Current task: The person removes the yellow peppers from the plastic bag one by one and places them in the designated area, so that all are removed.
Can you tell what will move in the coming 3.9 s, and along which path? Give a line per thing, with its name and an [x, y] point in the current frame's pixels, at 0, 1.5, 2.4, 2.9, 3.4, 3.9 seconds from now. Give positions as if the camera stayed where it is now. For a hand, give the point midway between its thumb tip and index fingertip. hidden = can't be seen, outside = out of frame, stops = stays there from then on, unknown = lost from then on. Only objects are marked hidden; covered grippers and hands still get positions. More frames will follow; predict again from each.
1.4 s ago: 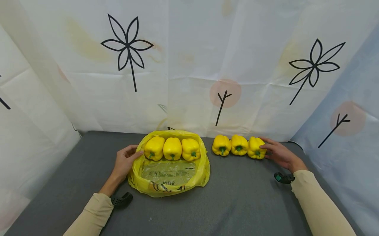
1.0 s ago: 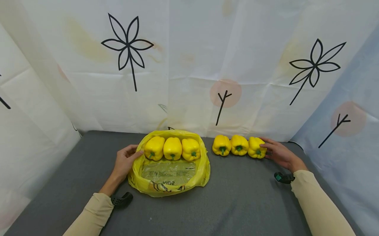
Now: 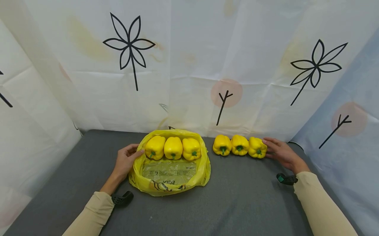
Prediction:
right hand: [263, 139] [265, 135] [245, 134] [230, 137] [211, 140] [197, 139]

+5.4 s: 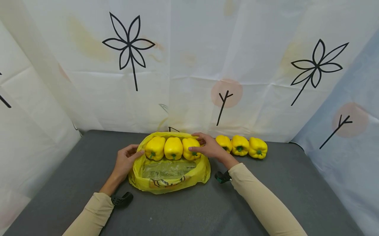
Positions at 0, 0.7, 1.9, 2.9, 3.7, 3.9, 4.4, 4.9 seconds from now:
yellow bell pepper: [191, 149] [191, 150] [191, 151] [193, 146] [208, 146] [213, 149] [223, 158] [224, 162]
right hand: [189, 142] [188, 144] [186, 148] [190, 144] [205, 144] [211, 147] [221, 155] [223, 158]

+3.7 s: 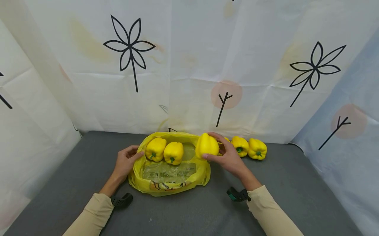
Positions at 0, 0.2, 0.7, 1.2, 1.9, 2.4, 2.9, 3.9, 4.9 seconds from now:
yellow bell pepper: [207, 146] [213, 150] [222, 158] [223, 163] [224, 167] stops
right hand: [205, 144] [211, 147] [220, 155] [222, 159] [222, 161] [223, 161] [223, 160] [228, 154] [209, 144]

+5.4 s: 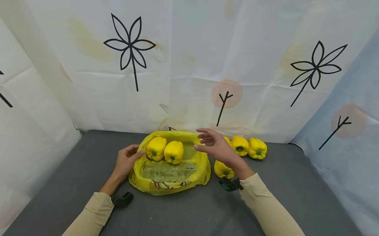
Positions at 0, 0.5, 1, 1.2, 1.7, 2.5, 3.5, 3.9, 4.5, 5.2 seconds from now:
yellow bell pepper: [174, 153] [174, 153] [174, 153] [174, 153] [174, 152] [174, 152] [179, 149] [184, 151] [197, 154] [216, 154]
right hand: [194, 138] [183, 139] [178, 142] [177, 143] [172, 144] [171, 147] [177, 146] [182, 148] [195, 151] [215, 152]

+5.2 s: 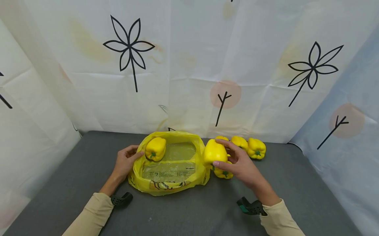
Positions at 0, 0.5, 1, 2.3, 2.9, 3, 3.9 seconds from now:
yellow bell pepper: [215, 153] [229, 154] [244, 154] [245, 165] stops
right hand: [214, 152] [229, 151] [245, 150] [245, 161] [243, 162] [243, 161] [247, 159]

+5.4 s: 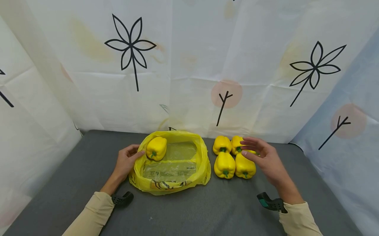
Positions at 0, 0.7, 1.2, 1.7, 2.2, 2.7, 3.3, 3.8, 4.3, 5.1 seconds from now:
right hand: [242, 146] [215, 141] [203, 134] [190, 132] [175, 133] [164, 136] [156, 139] [154, 141] [154, 142] [157, 139]

